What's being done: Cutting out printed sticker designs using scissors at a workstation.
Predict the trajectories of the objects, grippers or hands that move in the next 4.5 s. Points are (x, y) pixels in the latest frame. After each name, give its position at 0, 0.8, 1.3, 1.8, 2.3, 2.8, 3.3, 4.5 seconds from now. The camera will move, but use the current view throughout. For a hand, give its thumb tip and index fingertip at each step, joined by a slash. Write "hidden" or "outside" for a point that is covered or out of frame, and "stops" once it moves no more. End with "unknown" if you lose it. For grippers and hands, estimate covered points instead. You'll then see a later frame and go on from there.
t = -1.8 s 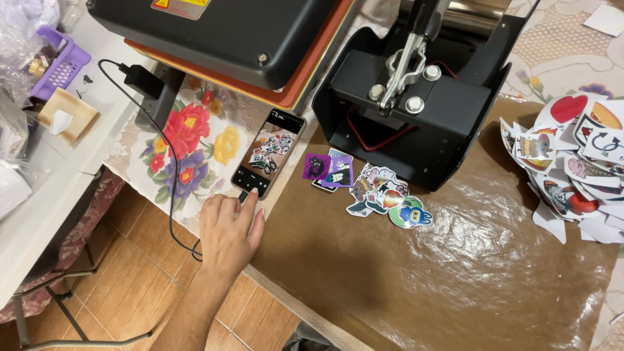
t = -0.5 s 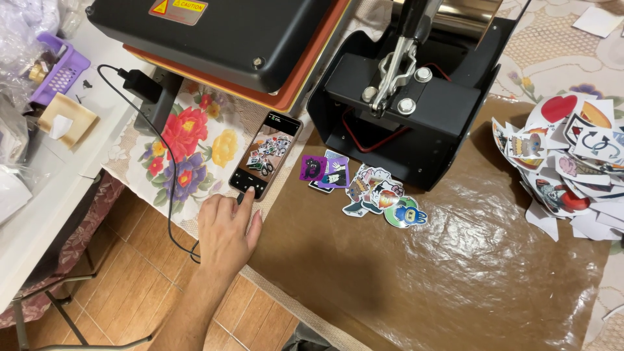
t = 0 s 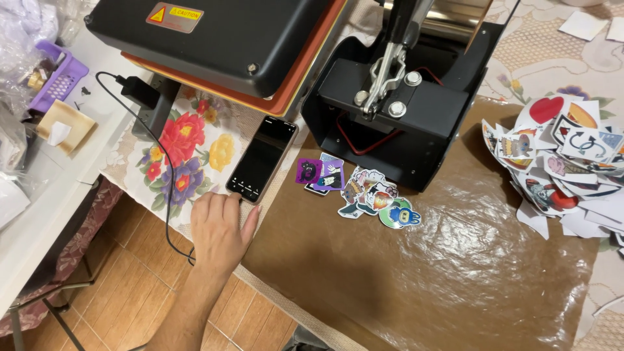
eyeglasses sticker: hidden outside outside outside outside outside outside (547, 202)
thin white paper strip: hidden hidden (607, 308) (607, 308) (607, 308) (607, 308) (607, 308) (588, 311)
left hand: (258, 206)/(238, 197) (551, 314)/(576, 296) (606, 294)/(623, 273) (622, 294)/outside (615, 293)/(606, 283) (575, 286)/(572, 224) (586, 287)/(597, 235) (539, 204)/(536, 197)

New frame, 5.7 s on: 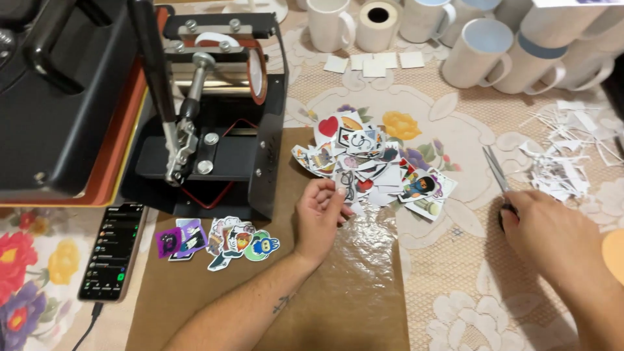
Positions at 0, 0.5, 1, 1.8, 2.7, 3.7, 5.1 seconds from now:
black-handled scissors: (505, 190) (512, 199) (467, 253) (434, 172) (418, 163) (462, 164) (449, 279)
eyeglasses sticker: (346, 185) (347, 188) (378, 214) (411, 148) (394, 140) (417, 142) (439, 242)
left hand: (342, 192)/(340, 190) (344, 192)/(345, 187) (376, 215)/(374, 219) (499, 316)/(502, 285) (521, 297)/(489, 275) unknown
right hand: (507, 206)/(508, 199) (511, 222)/(528, 186) (427, 268)/(440, 256) (413, 159)/(431, 162) (395, 151)/(413, 154) (418, 155)/(436, 159) (406, 274)/(413, 262)

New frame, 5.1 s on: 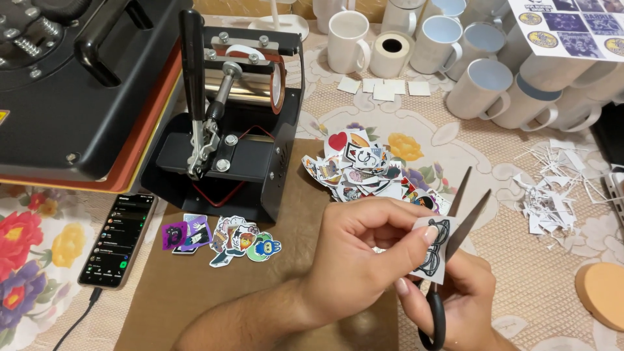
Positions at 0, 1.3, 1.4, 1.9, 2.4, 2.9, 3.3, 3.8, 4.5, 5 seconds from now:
eyeglasses sticker: (432, 249) (427, 247) (426, 246) (425, 244) (425, 249) (428, 251) (413, 238) (397, 222) stops
left hand: (431, 233)/(432, 232) (429, 231)/(427, 226) (428, 230)/(426, 225) (427, 225)/(425, 222) (429, 234)/(429, 229) (433, 237)/(431, 231) (428, 224)/(427, 223) (422, 215)/(420, 210) (423, 223)/(419, 217) (427, 227)/(423, 222)
right hand: (400, 280)/(407, 270) (404, 279)/(405, 268) (404, 278)/(405, 266) (402, 277)/(411, 274) (407, 277)/(412, 265) (415, 278)/(419, 269) (405, 275)/(423, 287) (401, 278)/(418, 290) stops

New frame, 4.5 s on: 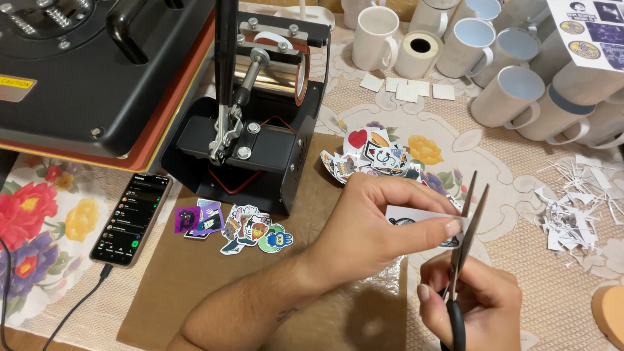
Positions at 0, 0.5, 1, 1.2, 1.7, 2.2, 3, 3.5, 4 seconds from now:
black-handled scissors: (456, 271) (459, 269) (479, 263) (478, 262) (481, 262) (479, 263) (464, 270) (476, 262) (470, 262)
eyeglasses sticker: (426, 226) (430, 227) (463, 208) (458, 213) (461, 219) (457, 216) (443, 215) (470, 208) (466, 215)
left hand: (457, 226)/(452, 220) (461, 231)/(456, 226) (474, 233)/(472, 252) (470, 232)/(463, 251) (471, 237)/(458, 256) (467, 236)/(455, 245) (441, 235)/(437, 231) (467, 224)/(457, 232) (460, 227)/(456, 236)
right hand: (419, 283)/(436, 298) (422, 283)/(440, 296) (432, 276)/(450, 291) (431, 274)/(449, 288) (436, 274)/(454, 284) (434, 278)/(450, 285) (425, 291)/(442, 301) (434, 278)/(449, 287) (431, 280)/(449, 285)

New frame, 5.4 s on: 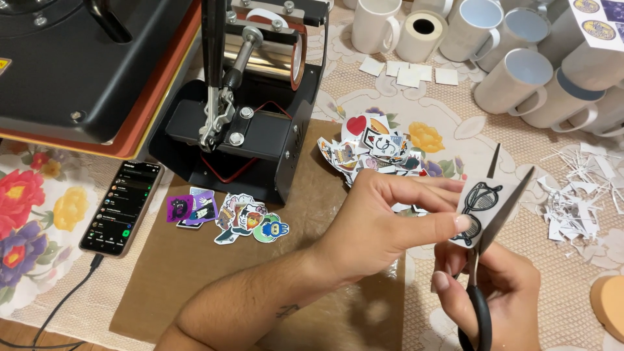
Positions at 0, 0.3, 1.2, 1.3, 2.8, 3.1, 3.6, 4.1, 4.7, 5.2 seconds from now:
black-handled scissors: (474, 255) (472, 258) (471, 263) (471, 263) (476, 258) (478, 257) (482, 254) (483, 252) stops
eyeglasses sticker: (479, 212) (475, 213) (468, 217) (469, 225) (465, 228) (467, 228) (474, 229) (475, 227) (474, 222) (470, 221)
left hand: (465, 222)/(462, 217) (462, 223)/(458, 218) (449, 224)/(447, 224) (447, 234)/(449, 232) (463, 221)/(462, 212) (464, 221)/(462, 223) (467, 227)/(471, 228) (469, 224)/(470, 230) (464, 215)/(463, 213) (465, 211)/(465, 213)
right hand: (435, 272)/(453, 281) (434, 276)/(452, 286) (437, 287)/(458, 300) (435, 289)/(459, 300) (440, 281)/(452, 285) (442, 279)/(454, 283) (445, 277)/(456, 281) (445, 274)/(456, 276) (445, 276)/(458, 278) (446, 276)/(460, 282)

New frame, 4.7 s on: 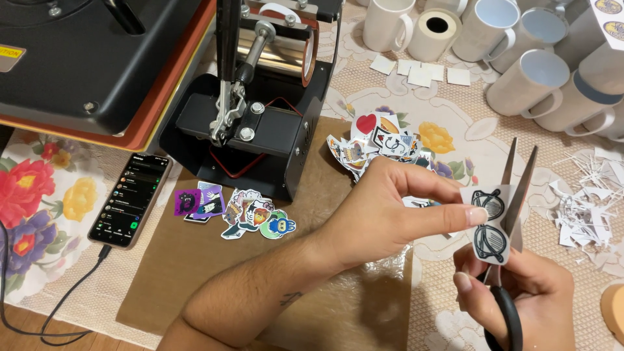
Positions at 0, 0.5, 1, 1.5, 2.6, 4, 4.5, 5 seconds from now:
black-handled scissors: (498, 253) (498, 254) (497, 254) (497, 253) (499, 252) (478, 247) (479, 243) (481, 240)
eyeglasses sticker: (490, 224) (486, 223) (482, 220) (479, 236) (472, 229) (457, 192) (457, 199) (458, 202)
left hand: (480, 216)/(479, 215) (481, 213)/(481, 215) (475, 208)/(472, 202) (477, 226)/(473, 222) (476, 221)/(469, 217) (474, 201)/(468, 175) (474, 207)/(472, 179) (475, 209)/(475, 184)
right hand: (455, 278)/(468, 280) (455, 278)/(470, 285) (454, 278)/(468, 283) (455, 273)/(463, 274) (457, 275)/(475, 284) (436, 267)/(448, 273) (438, 262)/(451, 269) (439, 258)/(454, 267)

